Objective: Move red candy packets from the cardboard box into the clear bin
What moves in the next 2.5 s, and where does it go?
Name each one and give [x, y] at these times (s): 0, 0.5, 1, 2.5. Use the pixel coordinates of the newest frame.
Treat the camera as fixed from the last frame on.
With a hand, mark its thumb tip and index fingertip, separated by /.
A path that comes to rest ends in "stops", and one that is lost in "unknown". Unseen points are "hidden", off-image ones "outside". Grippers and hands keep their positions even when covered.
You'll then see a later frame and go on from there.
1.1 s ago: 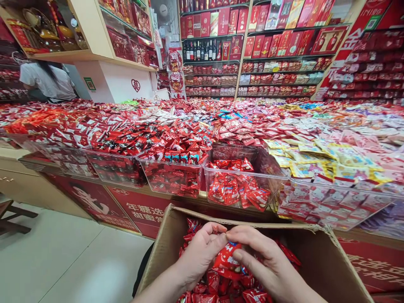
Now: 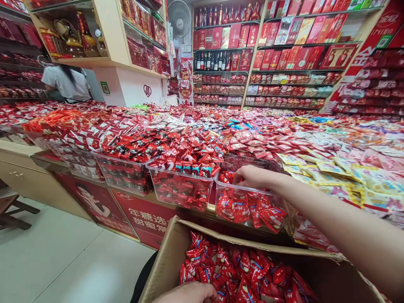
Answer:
left hand: outside outside outside [246, 291]/[238, 246]
right hand: [236, 186]/[236, 186] [231, 176]/[239, 181] [260, 189]/[258, 194] [254, 278]/[252, 279]

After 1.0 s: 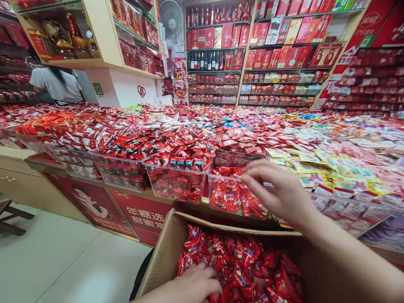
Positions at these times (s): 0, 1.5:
left hand: [210, 302]/[216, 297] [235, 269]/[228, 232]
right hand: [244, 178]/[243, 182] [242, 257]/[241, 259]

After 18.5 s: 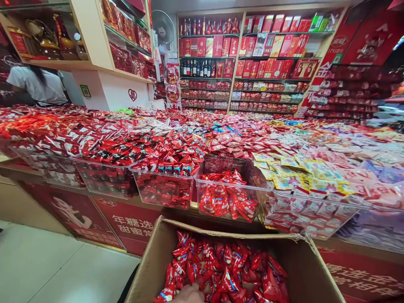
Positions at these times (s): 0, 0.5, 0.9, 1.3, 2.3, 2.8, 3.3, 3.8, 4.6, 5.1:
red candy packet: hidden hidden [217, 257] [214, 253] [216, 264] [220, 247] hidden hidden hidden hidden
red candy packet: hidden [199, 288] outside outside outside [183, 302] [182, 294] [182, 290] [182, 285] [206, 257]
left hand: outside [207, 276]/[200, 273] [210, 262]/[212, 242] [210, 252]/[215, 246] [210, 256]/[208, 256] [202, 250]/[201, 253] [203, 252]/[201, 256] [205, 255]/[202, 259] [203, 246]/[201, 250] [196, 211]/[197, 215]

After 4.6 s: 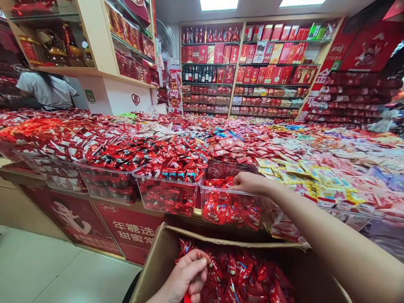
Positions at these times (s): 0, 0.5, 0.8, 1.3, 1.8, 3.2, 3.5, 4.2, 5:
red candy packet: [187, 298] [213, 269] [216, 254] [203, 280] hidden hidden hidden hidden hidden
red candy packet: hidden hidden hidden hidden hidden hidden [201, 295] [223, 258] [244, 175]
left hand: [209, 255]/[206, 259] [201, 218]/[202, 222] [215, 248]/[211, 228] [192, 254]/[200, 253] [191, 277]/[191, 276] outside [201, 282]/[202, 282] [216, 240]/[211, 244] [203, 266]/[200, 272]
right hand: [226, 191]/[239, 192] [214, 283]/[211, 261] [222, 258]/[222, 251] [221, 271]/[220, 274] [218, 175]/[218, 177] outside unknown

